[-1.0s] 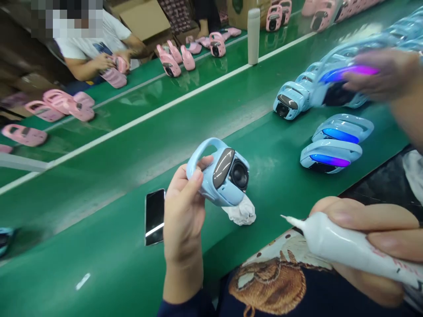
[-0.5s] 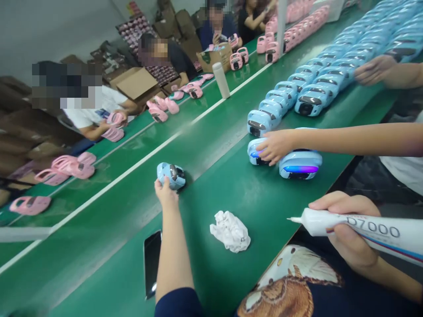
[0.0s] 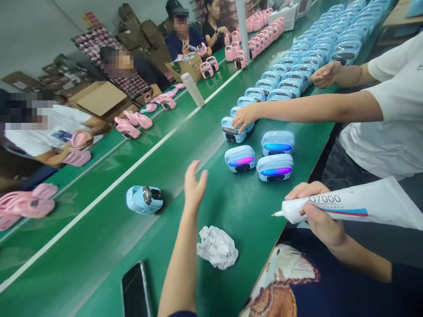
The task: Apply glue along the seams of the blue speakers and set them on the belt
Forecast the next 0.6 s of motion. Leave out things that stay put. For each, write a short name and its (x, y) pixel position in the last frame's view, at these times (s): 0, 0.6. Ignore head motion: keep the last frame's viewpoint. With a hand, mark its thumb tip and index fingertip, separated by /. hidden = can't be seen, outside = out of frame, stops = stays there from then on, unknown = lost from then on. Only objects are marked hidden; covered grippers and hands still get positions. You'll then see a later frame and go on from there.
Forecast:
white glue tube: (344, 205) (338, 213)
blue speaker with handle: (240, 159) (222, 181)
left hand: (211, 165)/(209, 158) (215, 181)/(214, 180)
right hand: (305, 206)/(301, 201) (291, 217)/(290, 211)

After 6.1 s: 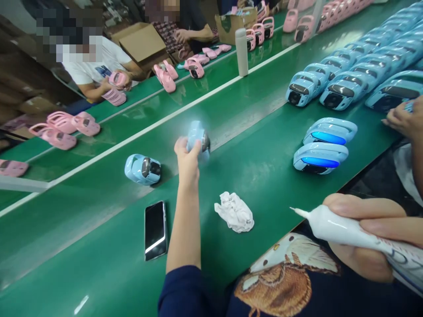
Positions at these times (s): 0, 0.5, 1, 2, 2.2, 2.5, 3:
white glue tube: hidden (381, 165) (365, 161) (411, 203) hidden hidden hidden
blue speaker with handle: (320, 158) (320, 158) (316, 154) (233, 189) (233, 193) stops

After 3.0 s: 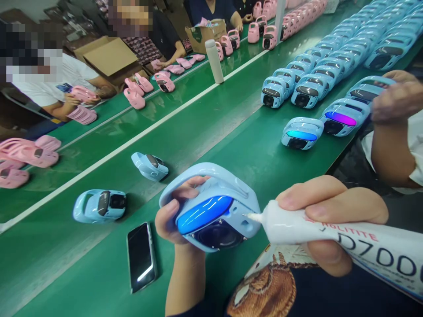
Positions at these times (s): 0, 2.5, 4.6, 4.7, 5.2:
white glue tube: (350, 242) (300, 291) hidden (315, 153) (297, 191)
blue speaker with handle: (210, 209) (219, 198) (166, 156) stops
blue speaker with handle: (302, 134) (302, 134) hidden (264, 163) (236, 188)
left hand: (169, 202)/(186, 199) (191, 197)/(201, 176) (232, 179)/(229, 164) (246, 188)/(240, 165) (226, 186)/(230, 176)
right hand: (320, 242)/(318, 217) (295, 299)/(312, 301) unknown

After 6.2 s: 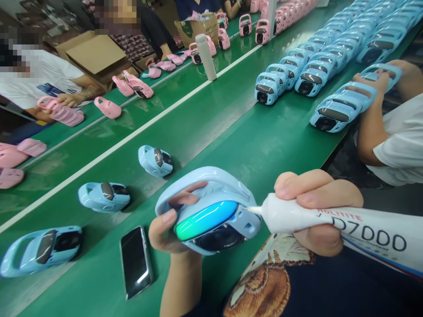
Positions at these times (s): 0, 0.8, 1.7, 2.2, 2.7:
white glue tube: (344, 227) (343, 233) (342, 247) (280, 288) (279, 277)
blue speaker with handle: (210, 212) (208, 209) (207, 200) (215, 192) (217, 191)
left hand: (163, 210)/(190, 203) (165, 198)/(188, 194) (164, 191)/(185, 178) (197, 202)/(191, 178) (200, 199)/(195, 178)
right hand: (324, 236)/(312, 211) (357, 254)/(328, 225) (318, 253)/(309, 226) (261, 293)/(256, 280) (263, 255)/(262, 253)

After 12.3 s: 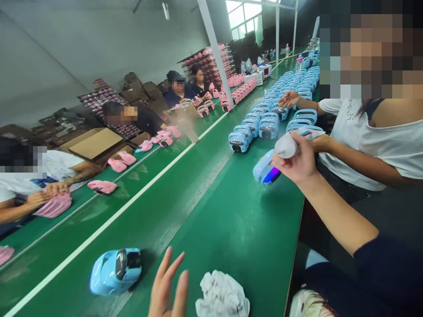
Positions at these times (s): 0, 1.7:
blue speaker with handle: (268, 168) outside

